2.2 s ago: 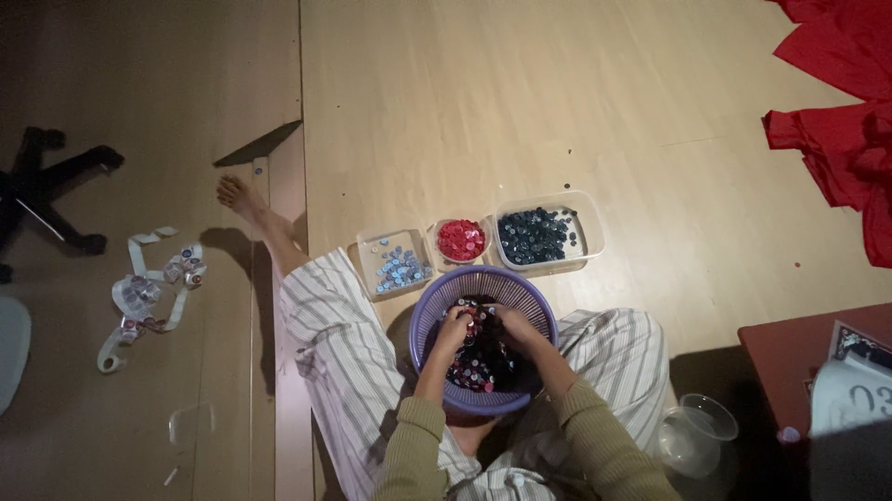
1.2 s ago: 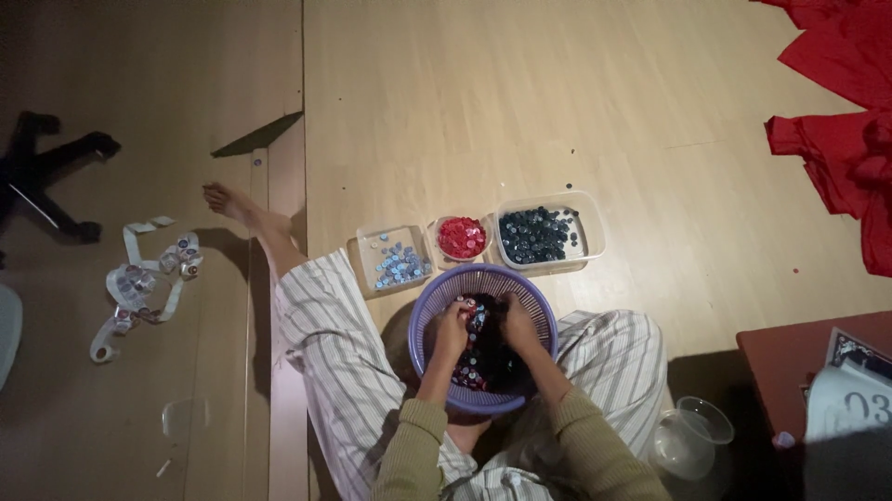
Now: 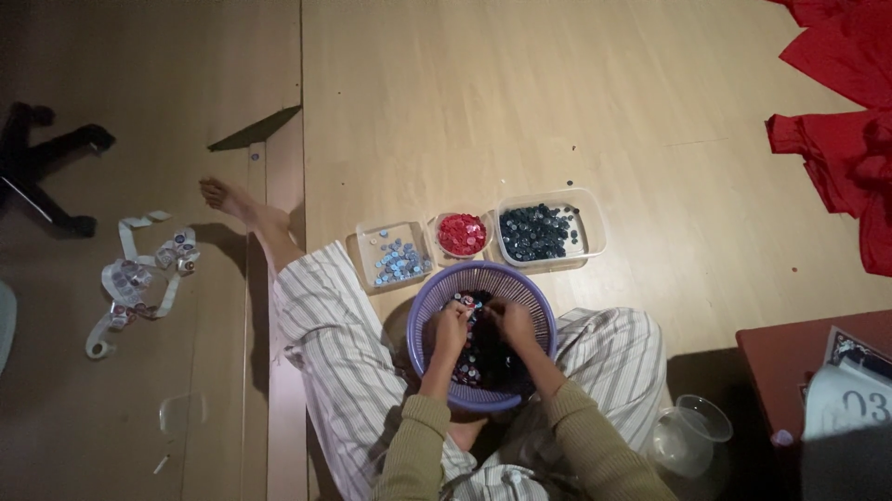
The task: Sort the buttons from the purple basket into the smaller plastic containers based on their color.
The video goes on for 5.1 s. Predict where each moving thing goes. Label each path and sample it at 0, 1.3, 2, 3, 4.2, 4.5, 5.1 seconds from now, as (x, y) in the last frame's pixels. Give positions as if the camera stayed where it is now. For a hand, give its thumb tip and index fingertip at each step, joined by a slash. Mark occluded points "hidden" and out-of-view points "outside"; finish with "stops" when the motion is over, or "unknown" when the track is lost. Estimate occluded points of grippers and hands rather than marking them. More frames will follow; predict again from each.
left hand: (470, 312)/(470, 313) (473, 299)/(473, 300) (468, 299)/(470, 302) (470, 305)/(468, 309) (469, 289)/(472, 296) (466, 293)/(468, 302) (468, 320)/(468, 319)
right hand: (489, 311)/(487, 305) (494, 300)/(490, 299) (495, 295)/(494, 299) (483, 310)/(484, 306) (494, 287)/(489, 289) (489, 311)/(495, 311) (482, 310)/(484, 320)

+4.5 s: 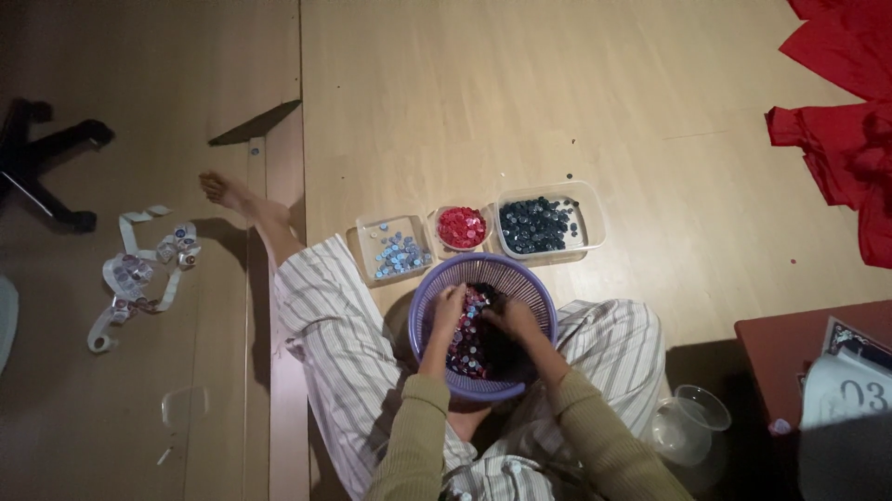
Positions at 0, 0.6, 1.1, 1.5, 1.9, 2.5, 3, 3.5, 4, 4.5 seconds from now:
left hand: (465, 288)/(467, 297) (467, 316)/(467, 315) (475, 294)/(475, 292) (474, 293)/(477, 293) (463, 286)/(468, 297) (463, 285)/(466, 295) (487, 294)/(478, 299) (453, 286)/(456, 294) (469, 298)/(466, 308) (462, 323)/(458, 323)
right hand: (488, 307)/(494, 306) (481, 306)/(483, 315) (489, 287)/(486, 290) (486, 289)/(486, 288) (479, 306)/(480, 310) (478, 313)/(479, 313) (485, 293)/(484, 299) (468, 326)/(477, 320) (486, 326)/(493, 321) (481, 307)/(481, 309)

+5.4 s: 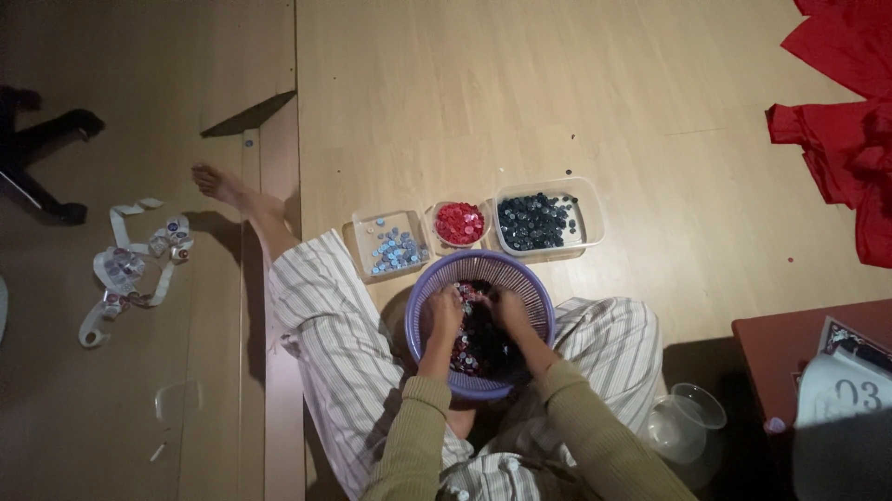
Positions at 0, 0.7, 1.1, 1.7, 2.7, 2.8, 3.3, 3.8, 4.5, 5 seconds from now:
left hand: (458, 298)/(458, 295) (466, 305)/(463, 314) (464, 297)/(462, 296) (461, 294)/(457, 300) (470, 280)/(468, 282) (460, 277)/(463, 281) (463, 288)/(461, 296) (466, 342)/(463, 335) (464, 292)/(469, 294) (470, 288)/(468, 293)
right hand: (479, 293)/(486, 296) (494, 285)/(491, 290) (489, 280)/(488, 293) (480, 339)/(484, 331) (491, 287)/(483, 296) (488, 287)/(484, 298) (467, 329)/(478, 329) (477, 331)/(484, 327) (481, 294)/(479, 290) (480, 293)/(477, 290)

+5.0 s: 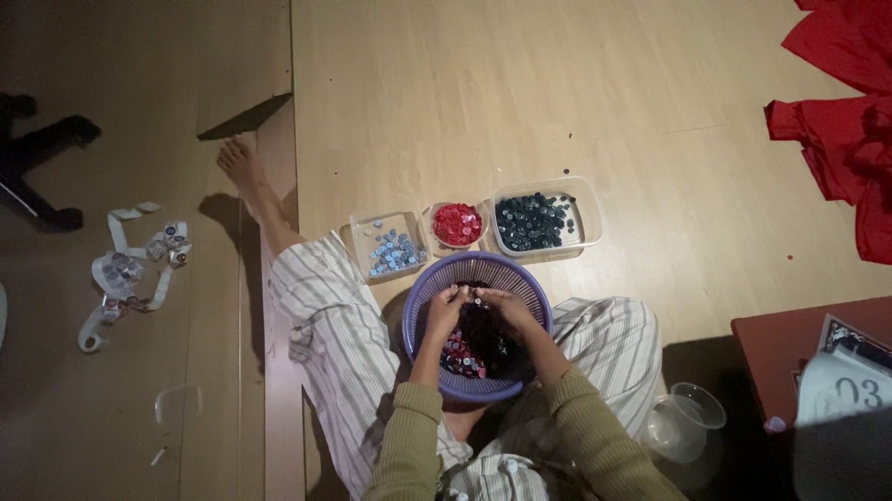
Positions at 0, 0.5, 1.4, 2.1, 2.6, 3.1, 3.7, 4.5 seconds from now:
left hand: (470, 287)/(467, 292) (461, 290)/(464, 291) (451, 272)/(458, 286) (475, 288)/(473, 286) (472, 284)/(471, 285) (459, 277)/(460, 287) (448, 281)/(457, 287) (449, 276)/(459, 289)
right hand: (480, 291)/(476, 289) (479, 286)/(477, 290) (464, 350)/(471, 349) (476, 289)/(471, 288) (475, 291)/(469, 289) (477, 286)/(476, 296) (458, 360)/(466, 350) (460, 333)/(466, 333)

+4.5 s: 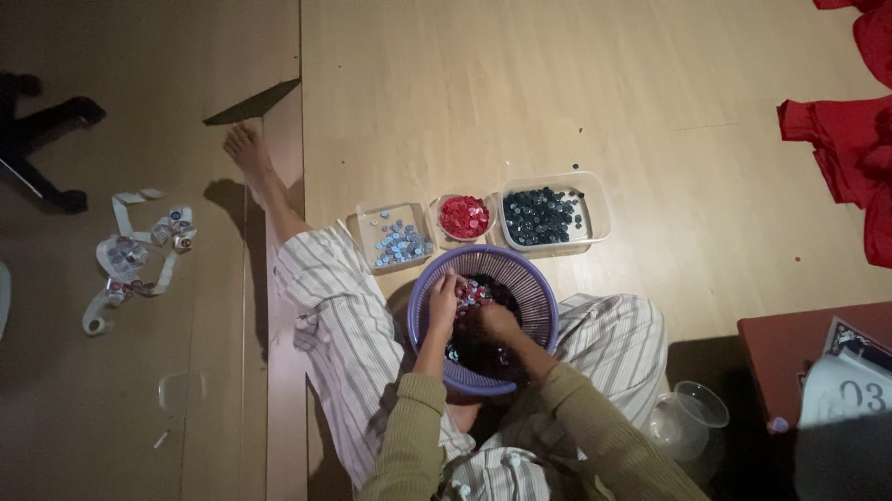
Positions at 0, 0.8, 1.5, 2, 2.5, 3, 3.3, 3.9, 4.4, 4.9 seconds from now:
left hand: (453, 269)/(462, 282) (473, 272)/(474, 282) (454, 267)/(464, 294) (456, 278)/(467, 288) (467, 300)/(463, 298) (466, 295)/(463, 301) (469, 281)/(465, 292) (458, 280)/(468, 290) (470, 282)/(464, 285) (469, 283)/(469, 287)
right hand: (463, 326)/(468, 327) (473, 291)/(476, 295) (479, 277)/(479, 298) (486, 283)/(483, 289) (479, 303)/(482, 298) (498, 274)/(496, 284) (479, 290)/(482, 289) (481, 289)/(480, 286) (477, 285)/(473, 283) (482, 281)/(478, 282)

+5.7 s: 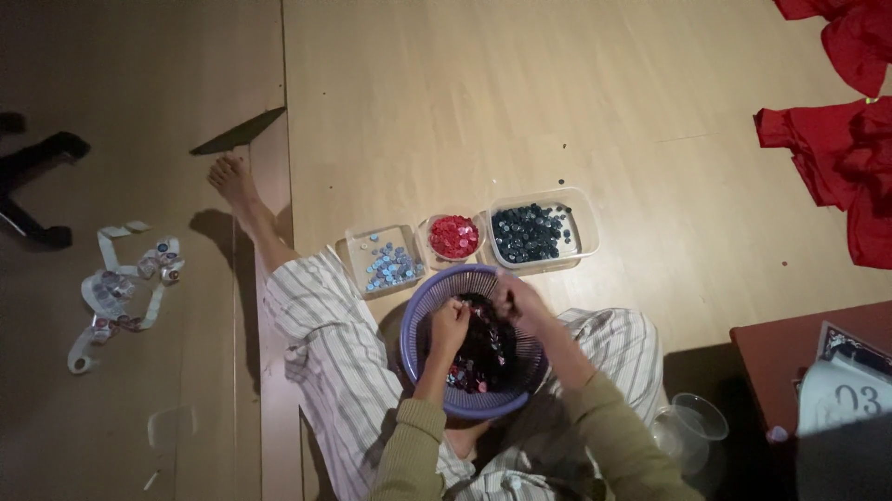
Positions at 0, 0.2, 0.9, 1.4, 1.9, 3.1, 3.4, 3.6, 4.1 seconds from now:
handful of dark green buttons: (503, 296) (530, 238) hidden hidden hidden hidden hidden hidden hidden
handful of dark green buttons: (460, 309) (464, 309) (478, 321) (521, 239) hidden hidden hidden hidden hidden
left hand: (467, 303)/(462, 308) (473, 303)/(465, 312) (489, 307)/(489, 323) (521, 229)/(532, 226) (504, 231)/(506, 223) (472, 317)/(462, 312) (462, 301)/(464, 296) (465, 305)/(464, 298) (458, 314)/(453, 312)
right hand: (502, 267)/(504, 291) (526, 221)/(523, 243) (565, 239)/(562, 230) (561, 276)/(562, 263) (556, 270)/(554, 261) (502, 315)/(498, 308) (510, 306)/(505, 295) (497, 302)/(490, 292) (501, 305)/(500, 301)

